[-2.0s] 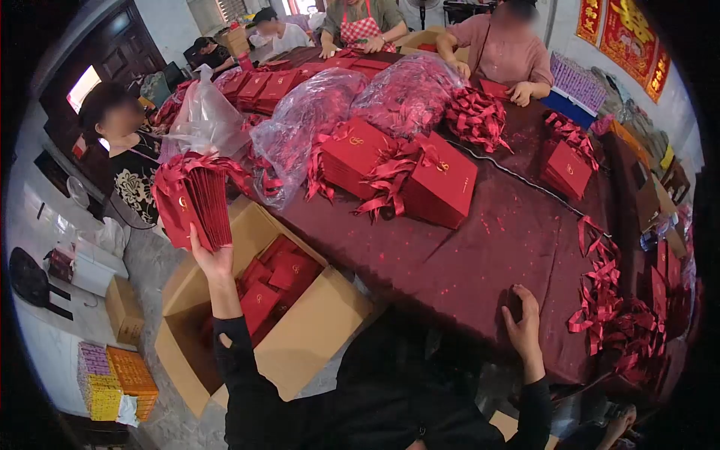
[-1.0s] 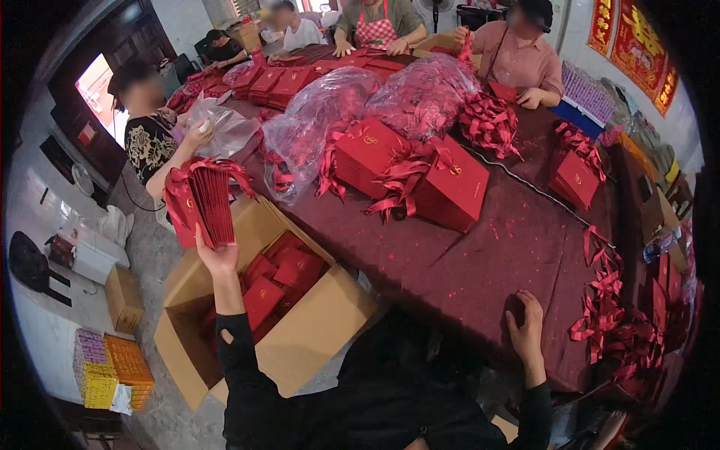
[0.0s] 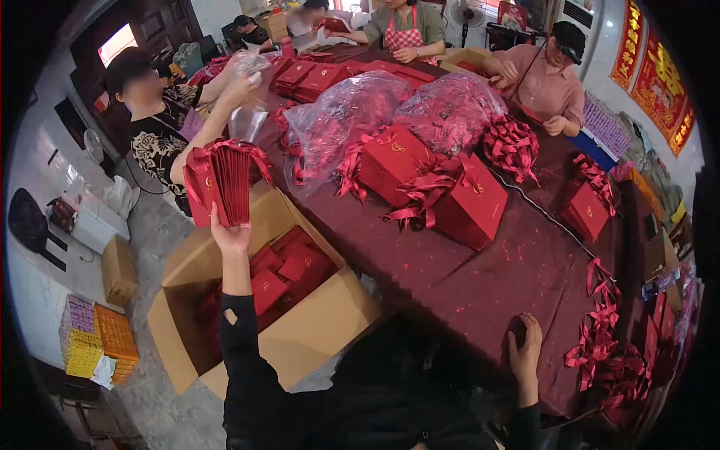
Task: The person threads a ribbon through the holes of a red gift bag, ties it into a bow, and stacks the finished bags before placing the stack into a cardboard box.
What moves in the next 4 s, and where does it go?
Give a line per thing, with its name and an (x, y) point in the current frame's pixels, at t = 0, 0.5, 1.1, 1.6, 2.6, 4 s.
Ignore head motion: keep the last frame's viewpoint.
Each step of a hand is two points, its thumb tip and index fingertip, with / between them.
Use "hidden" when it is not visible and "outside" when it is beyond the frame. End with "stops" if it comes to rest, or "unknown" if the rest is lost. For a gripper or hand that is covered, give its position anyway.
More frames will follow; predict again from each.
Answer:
stack of red gift bags with ribbons: (221, 184) (220, 183) (221, 182) (219, 186) (294, 202) (470, 324)
left hand: (214, 203)/(222, 190) (213, 201)/(219, 190) (214, 202)/(221, 189) (213, 204)/(220, 194) (270, 223)/(276, 204) (452, 319)/(462, 305)
right hand: (513, 334)/(524, 317) (514, 334)/(524, 317) (513, 335)/(524, 317) (514, 334)/(524, 317) (513, 341)/(533, 288) (477, 343)/(474, 330)

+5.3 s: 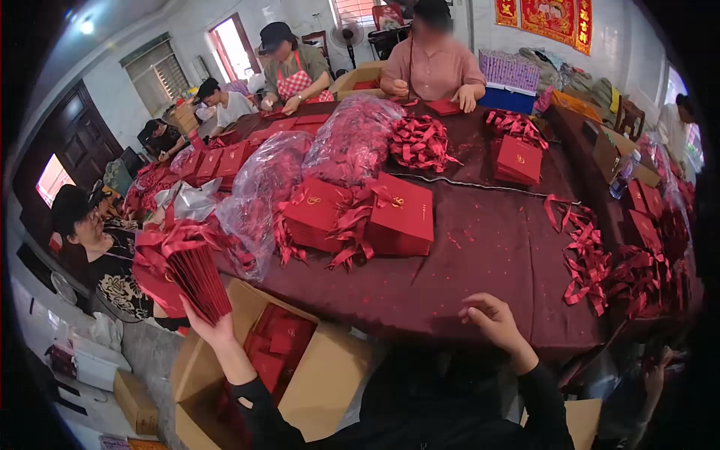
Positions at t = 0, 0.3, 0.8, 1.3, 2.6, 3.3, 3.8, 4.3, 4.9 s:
stack of red gift bags with ribbons: (182, 273) (175, 254) (190, 223) (178, 253) (173, 273) (182, 272) (197, 253) (196, 257) (195, 263)
left hand: (183, 299)/(185, 279) (175, 272)/(179, 259) (248, 218)/(236, 204) (204, 266)/(180, 255) (173, 296)/(175, 280) (181, 293)/(183, 278) (244, 256)/(225, 241) (301, 215)/(285, 197) (233, 275)/(212, 260)
right hand: (471, 311)/(465, 302) (478, 306)/(479, 285) (481, 307)/(483, 288) (482, 308)/(483, 288) (480, 305)/(480, 285) (482, 304)/(482, 285) (469, 311)/(468, 294) (448, 311)/(448, 300) (449, 309)/(446, 294)

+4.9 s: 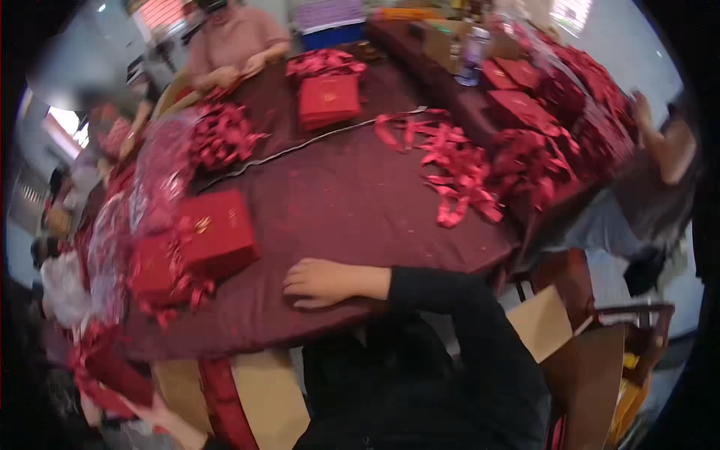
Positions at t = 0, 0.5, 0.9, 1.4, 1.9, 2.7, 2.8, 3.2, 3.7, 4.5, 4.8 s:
stack of red gift bags with ribbons: (110, 377) (158, 370) (145, 383) (145, 381) (86, 289) (79, 294) (80, 292) (76, 305) (76, 322) (118, 332) (119, 337)
clear plastic bag: (65, 288) (65, 288) (65, 288) (65, 288) (65, 288) (98, 326) (100, 326) (103, 340) (123, 348) (112, 360) (113, 361)
left hand: (138, 366)/(117, 366) (155, 396)/(153, 376) (155, 385)/(150, 367) (149, 377)/(154, 357) unknown
right hand: (300, 306)/(289, 293) (156, 304)/(150, 320) (158, 368)/(154, 350) (169, 355)/(157, 338) (126, 240)/(126, 242) (105, 249)/(104, 251) (103, 250)/(104, 254) (92, 272)/(95, 276) (81, 293)/(84, 298) (118, 324)/(125, 320) (118, 335)/(128, 326)

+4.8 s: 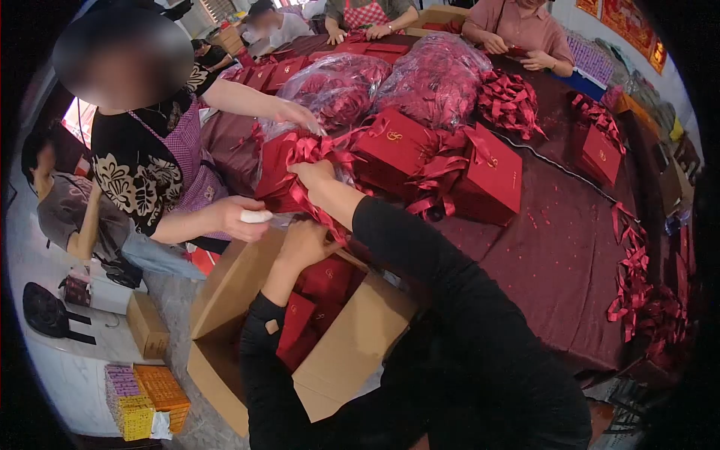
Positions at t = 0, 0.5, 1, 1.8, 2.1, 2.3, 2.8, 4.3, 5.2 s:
stack of red gift bags with ribbons: (292, 171) (302, 171) (307, 158) (284, 155) (284, 155) (284, 155) (284, 155) hidden hidden
stack of red gift bags with ribbons: (487, 177) (487, 177) (487, 177) (487, 177) (488, 179) (489, 181) (499, 198) (268, 141) (255, 110)
clear plastic bag: (281, 191) (286, 184) (302, 171) (281, 143) (281, 143) (281, 143) (281, 143) hidden hidden
left hand: (336, 243)/(325, 232) (330, 241)/(325, 229) (319, 238)/(322, 214) (500, 228)/(500, 226) (495, 212)/(489, 210) (497, 206)/(485, 208) (503, 217)/(495, 222) (256, 165)/(258, 155) (240, 122)/(243, 119)
right hand: (288, 168)/(304, 169) (298, 174)/(316, 177) (291, 159)/(322, 167) (507, 140)/(502, 129) (499, 145)/(493, 148) (494, 151)/(489, 156) (508, 173)/(502, 178) (481, 270)/(477, 257) (476, 303)/(478, 275)

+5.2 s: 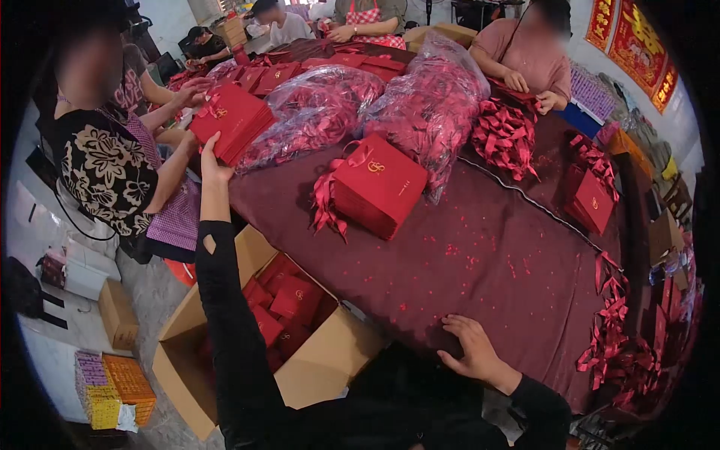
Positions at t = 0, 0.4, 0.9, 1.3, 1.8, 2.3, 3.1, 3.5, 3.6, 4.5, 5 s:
stack of red gift bags with ribbons: (232, 121) (225, 116) (208, 134) (194, 116) (177, 91) hidden hidden hidden hidden hidden hidden
stack of red gift bags with ribbons: (377, 186) (377, 186) (377, 186) (379, 187) (382, 194) (417, 259) (378, 243) (292, 179) stops
left hand: (218, 131)/(222, 128) (214, 138)/(235, 126) (195, 148)/(213, 139) (238, 158)/(255, 167) (361, 188)/(355, 176) (399, 287)/(367, 232) (377, 269)/(376, 250) (286, 179)/(291, 181) (291, 186)/(296, 191) (288, 290)/(270, 277) (287, 277)/(274, 269)
right hand: (442, 353)/(447, 326) (442, 351)/(448, 323) (435, 264)/(438, 247) (396, 182)/(393, 192) (383, 202)/(397, 191) (443, 295)/(458, 239) (457, 281)/(471, 246) (455, 377)/(451, 362) (462, 391)/(458, 376) (419, 400)/(419, 390) (433, 399)/(432, 395)

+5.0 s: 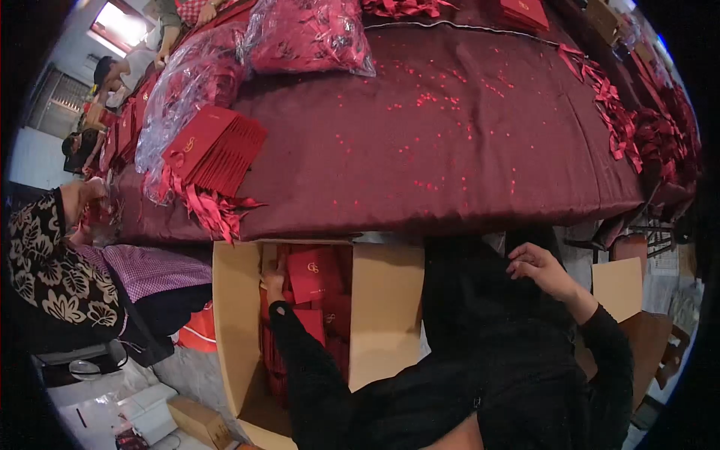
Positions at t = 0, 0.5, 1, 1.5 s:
flat red gift bags without ribbons: (312, 273) (322, 276) (313, 286) (287, 272)
left hand: (283, 258)/(267, 261) (315, 264)/(306, 262) (306, 283)/(299, 271) (209, 315)/(198, 279)
right hand: (517, 263)/(512, 260) (473, 294)/(468, 285) (355, 299)/(349, 283) (301, 264)/(281, 198)

